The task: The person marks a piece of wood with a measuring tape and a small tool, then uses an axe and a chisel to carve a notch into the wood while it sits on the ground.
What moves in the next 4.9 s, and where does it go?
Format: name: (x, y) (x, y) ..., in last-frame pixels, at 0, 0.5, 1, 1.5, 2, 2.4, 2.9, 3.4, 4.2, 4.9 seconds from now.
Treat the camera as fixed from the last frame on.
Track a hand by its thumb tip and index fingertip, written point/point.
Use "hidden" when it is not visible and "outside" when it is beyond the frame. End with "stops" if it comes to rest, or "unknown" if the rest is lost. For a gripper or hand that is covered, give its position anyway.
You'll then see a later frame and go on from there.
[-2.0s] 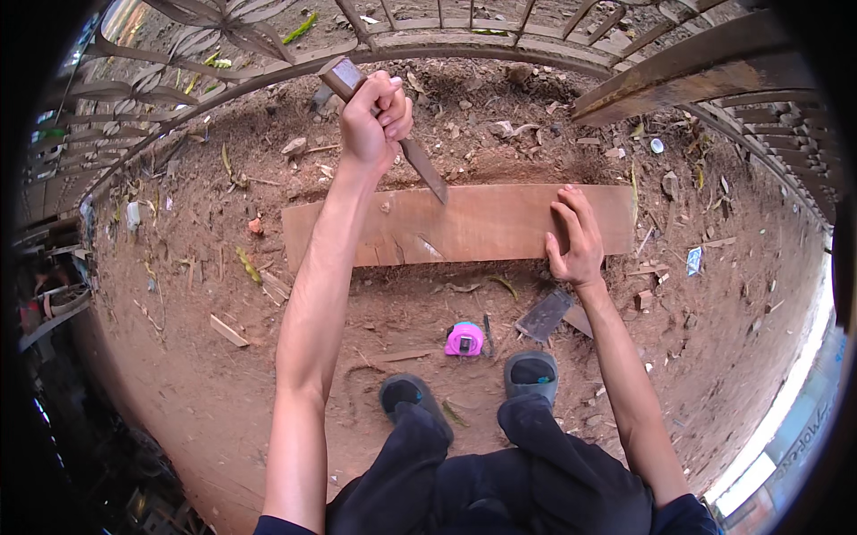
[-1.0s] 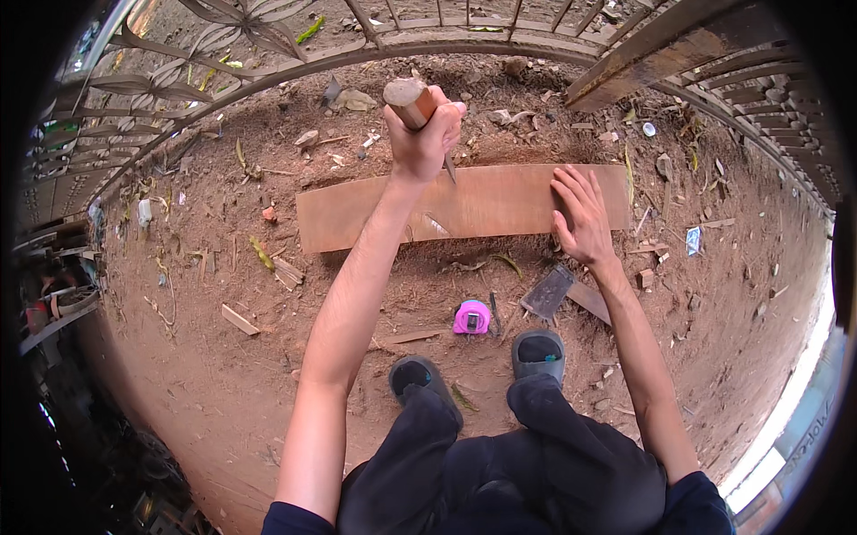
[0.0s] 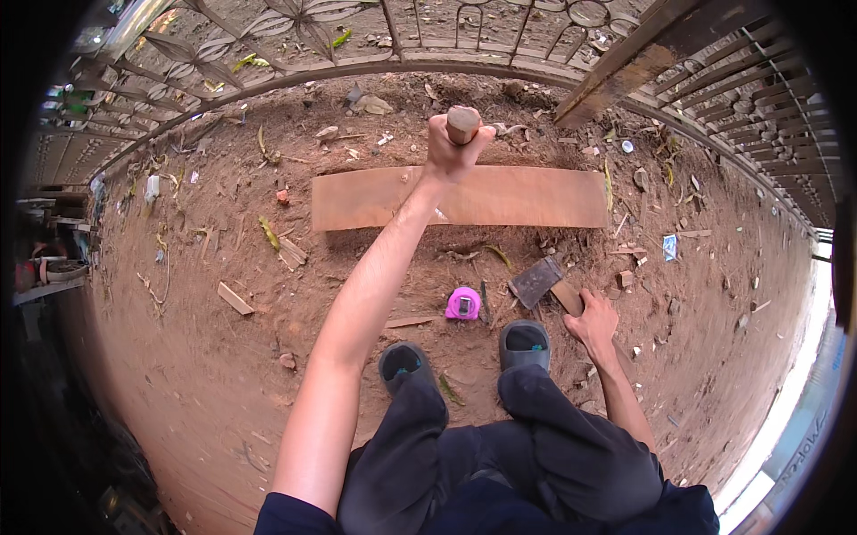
chisel with wooden handle: (461, 130) (454, 131) (474, 129) (467, 134) (463, 125) (468, 127) (474, 128) (469, 126) (479, 124) (469, 123)
axe with wooden handle: (570, 298) (567, 320) (606, 197) (537, 185) hidden (587, 152) (554, 168) hidden hidden hidden
right hand: (572, 315)/(582, 295) (561, 337)/(561, 324) (605, 247)/(603, 228) (529, 217)/(538, 212) (816, 180)/(780, 121) (570, 184)/(572, 178) (559, 208)/(555, 191) unknown

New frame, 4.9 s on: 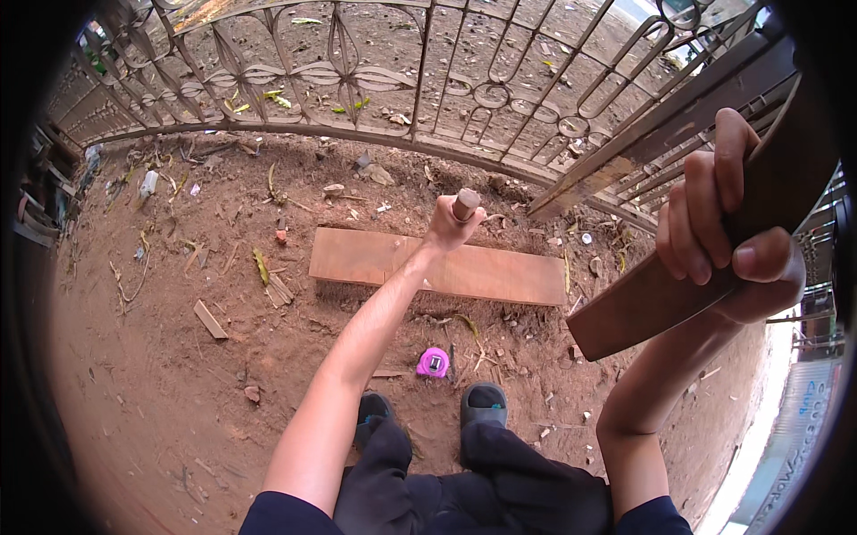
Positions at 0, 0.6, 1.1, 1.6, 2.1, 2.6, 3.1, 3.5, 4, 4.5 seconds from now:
chisel with wooden handle: (463, 207) (462, 208) (444, 193) (409, 205) (417, 211) (426, 213) (427, 208) (437, 211) (449, 219) (448, 225)
axe with wooden handle: (777, 181) (529, 283) (493, 333) stops
left hand: (482, 212)/(472, 220) (483, 210)/(472, 220) (464, 175)/(458, 184) (415, 177)/(404, 189) (425, 185)/(414, 198) (442, 194)/(427, 205) (443, 187)/(430, 197) (458, 200)/(446, 207) (471, 217)/(462, 225) (471, 224)/(461, 235)
right hand: (731, 246)/(723, 187) (518, 304)/(521, 299) (484, 346)/(486, 345) stops

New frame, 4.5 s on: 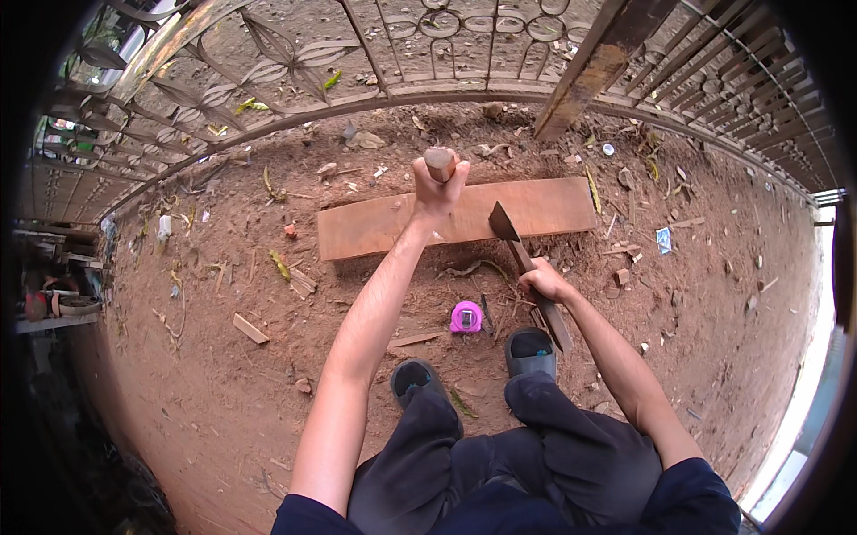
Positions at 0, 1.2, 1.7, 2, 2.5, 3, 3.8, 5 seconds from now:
chisel with wooden handle: (441, 170) (442, 172) (458, 169) (459, 166) (454, 172) (462, 168) (451, 178) (433, 145)
axe with wooden handle: (528, 270) (530, 261) hidden (534, 219) (646, 43) hidden (669, 56) (540, 278)
left hand: (465, 162)/(457, 176) (465, 166)/(454, 181) (479, 163)/(469, 176) (482, 159)/(471, 169) (475, 170)/(464, 182) (482, 165)/(473, 177) (471, 170)/(465, 184) (452, 123)/(440, 137)
right hand: (523, 283)/(524, 284) (528, 273)/(531, 273) (755, 118)/(704, 51) (536, 250)/(535, 238) (624, 193)/(611, 136) unknown

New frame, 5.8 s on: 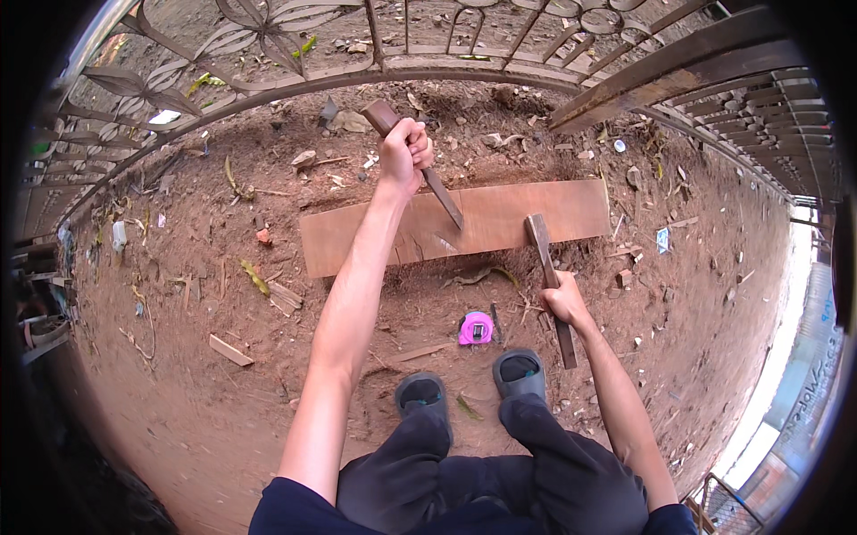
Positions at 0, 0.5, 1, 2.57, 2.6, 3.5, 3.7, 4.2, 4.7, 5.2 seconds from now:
chisel with wooden handle: (416, 160) (421, 164) (430, 160) (460, 199) (464, 199) (481, 195) stops
axe with wooden handle: (552, 284) (550, 285) (549, 283) (540, 273) (541, 272) (781, 264) (824, 281) hidden (683, 290) (568, 303)
left hand: (418, 121)/(405, 143) (430, 130)/(417, 153) (447, 130)/(431, 152) (495, 194)/(481, 209) (496, 194)/(482, 209) (511, 192)/(492, 205) (505, 193)/(486, 206) (511, 194)/(496, 204) (507, 194)/(497, 201) (507, 193)/(501, 196)
right hand: (544, 293)/(547, 294) (540, 294)/(545, 294) (541, 292)/(545, 292) (535, 281)/(536, 281) (535, 281)/(535, 280) (752, 331)/(745, 279) (749, 382)/(757, 321) unknown

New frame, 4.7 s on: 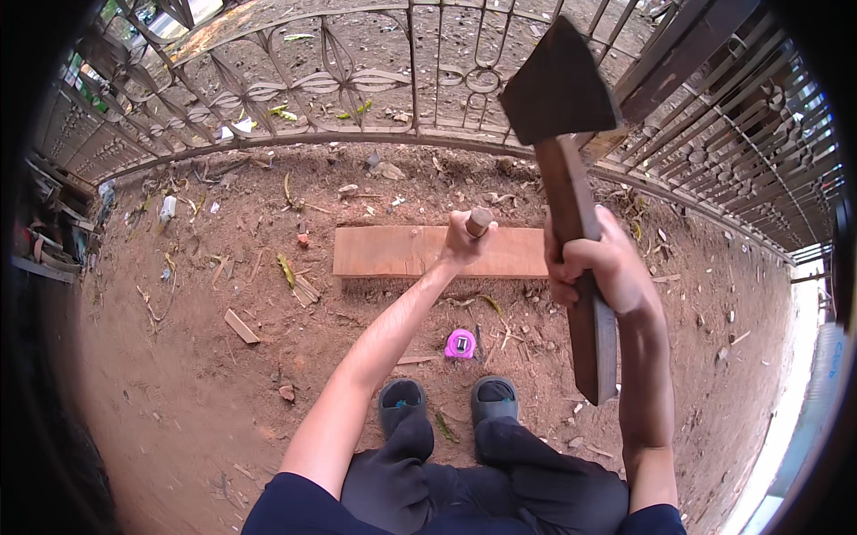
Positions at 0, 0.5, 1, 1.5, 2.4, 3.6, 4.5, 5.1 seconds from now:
chisel with wooden handle: (477, 225) (476, 222) (476, 224) (451, 195) (431, 226) (435, 226) (444, 201) (440, 207)
axe with wooden handle: (574, 214) (526, 283) (535, 304) (524, 317) stops
left hand: (495, 225)/(487, 230) (494, 223)/(491, 226) (495, 223)/(484, 235) (467, 172)/(456, 183) (442, 205)/(432, 220) (446, 202)/(434, 216) (455, 172)/(451, 177) (449, 176)/(433, 179)
right hand: (570, 268)/(563, 253) (519, 312)/(521, 311) (527, 312)/(530, 313) (516, 322)/(519, 325) stops

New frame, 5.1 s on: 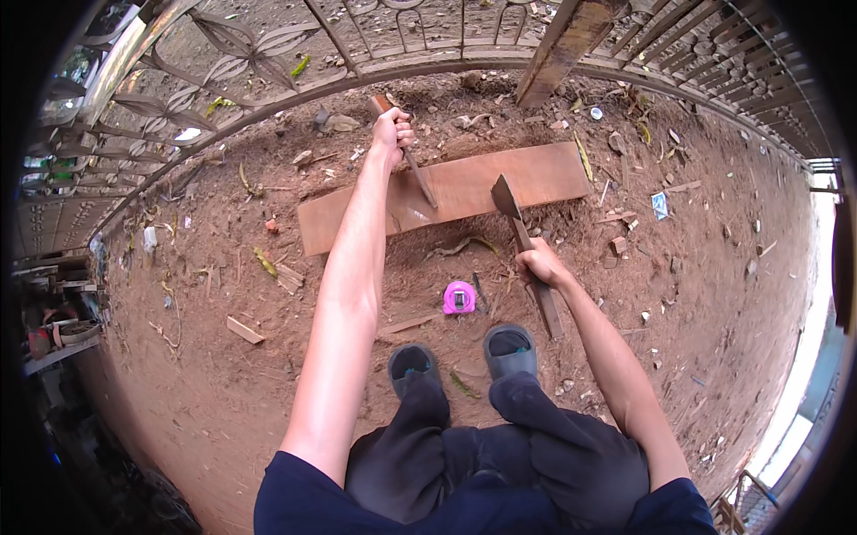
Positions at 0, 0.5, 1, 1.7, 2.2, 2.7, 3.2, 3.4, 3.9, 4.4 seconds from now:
chisel with wooden handle: (404, 150) (405, 152) (419, 143) (418, 143) (416, 170) (419, 186) (422, 183) (436, 181) (442, 183) (453, 184)
axe with wooden handle: (528, 251) (527, 252) (527, 252) (526, 252) (528, 250) (528, 250) (535, 244) (550, 224) (720, 161) hidden
left hand: (405, 112)/(389, 122) (406, 117)/(391, 125) (430, 108)/(416, 114) (430, 110)/(424, 119) (440, 151)/(430, 168) (448, 175)/(437, 190) (449, 176)/(442, 189) (459, 174)/(451, 188) (465, 177)/(455, 190) (473, 181)/(467, 187)
right hand: (518, 260)/(523, 262) (519, 263)/(523, 265) (519, 262)/(523, 264) (518, 261)/(522, 264) (518, 258)/(522, 261) (519, 258)/(522, 261) (526, 254)/(532, 257) (538, 237)/(544, 238) (620, 345)/(610, 250) (732, 370)/(695, 164)

